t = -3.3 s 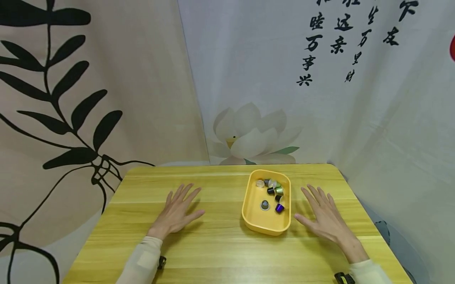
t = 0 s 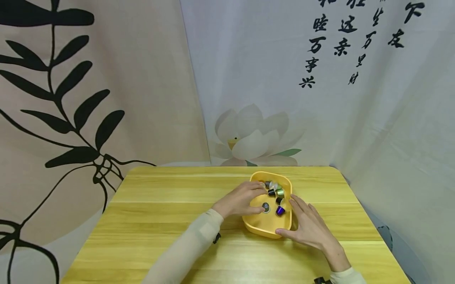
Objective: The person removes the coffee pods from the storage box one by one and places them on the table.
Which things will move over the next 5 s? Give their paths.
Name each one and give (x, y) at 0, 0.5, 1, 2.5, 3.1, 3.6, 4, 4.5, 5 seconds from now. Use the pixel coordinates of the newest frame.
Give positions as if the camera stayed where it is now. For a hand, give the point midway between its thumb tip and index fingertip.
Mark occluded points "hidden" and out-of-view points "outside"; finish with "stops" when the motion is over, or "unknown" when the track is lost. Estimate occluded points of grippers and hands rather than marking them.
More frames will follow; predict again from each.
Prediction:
gray coffee pod: (266, 207) (266, 207) (266, 207) (266, 207) (265, 205) (262, 202) (258, 199) (246, 194) (235, 192)
left hand: (262, 202) (265, 205) (264, 205) (264, 207) (264, 206) (261, 202) (257, 196) (246, 192) (234, 193)

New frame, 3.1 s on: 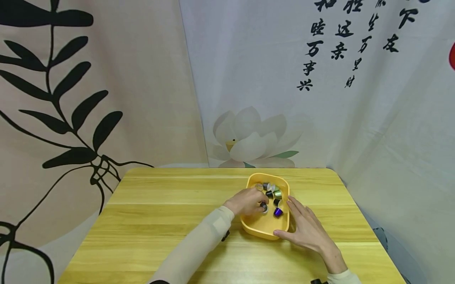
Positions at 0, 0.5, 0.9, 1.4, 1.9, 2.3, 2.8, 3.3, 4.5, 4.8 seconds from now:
gray coffee pod: (263, 207) (261, 203) (256, 200) (245, 195) (234, 194) (226, 196) (222, 201) (221, 203) (224, 206) (225, 206)
left hand: (262, 207) (259, 204) (255, 197) (244, 194) (233, 194) (223, 198) (222, 201) (221, 206) (224, 209) (225, 209)

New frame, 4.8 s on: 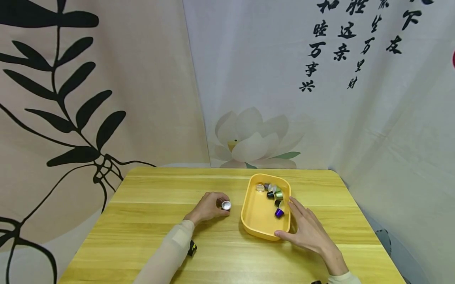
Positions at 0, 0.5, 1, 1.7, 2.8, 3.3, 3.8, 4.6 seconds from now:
left hand: (226, 209) (226, 205) (225, 199) (237, 189) (274, 205) (277, 209) (277, 212) (275, 216)

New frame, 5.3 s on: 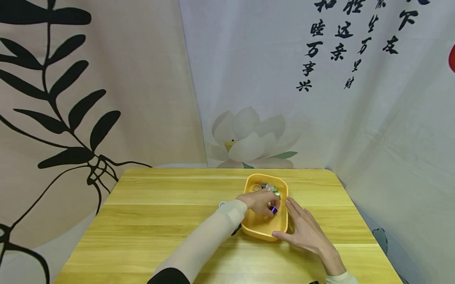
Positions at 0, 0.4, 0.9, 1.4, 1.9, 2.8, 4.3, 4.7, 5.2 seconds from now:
purple coffee pod: (274, 210) (270, 208) (266, 205) (263, 200) (258, 201) (242, 197) (210, 202) (211, 204) (212, 205)
left hand: (270, 213) (268, 211) (264, 209) (263, 206) (259, 202) (240, 200) (209, 203) (210, 204) (211, 206)

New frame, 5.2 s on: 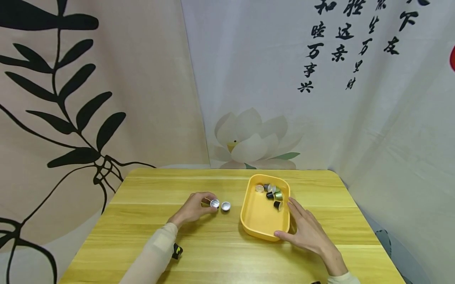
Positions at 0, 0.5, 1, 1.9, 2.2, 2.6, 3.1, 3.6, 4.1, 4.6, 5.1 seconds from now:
left hand: (214, 206) (214, 206) (214, 207) (214, 206) (214, 204) (214, 198) (219, 191) (234, 188) (251, 187) (262, 192) (269, 196)

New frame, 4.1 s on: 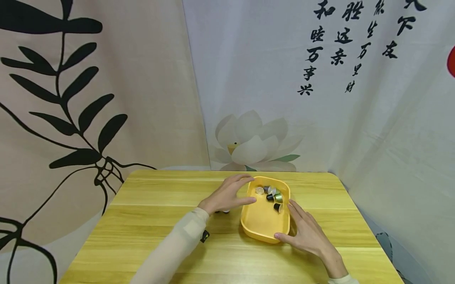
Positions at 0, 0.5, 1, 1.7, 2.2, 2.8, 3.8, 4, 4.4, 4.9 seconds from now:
left hand: (251, 189) (262, 193) (269, 198) (275, 199) (275, 202) (277, 208) (277, 209) (277, 208) (275, 205) (272, 205)

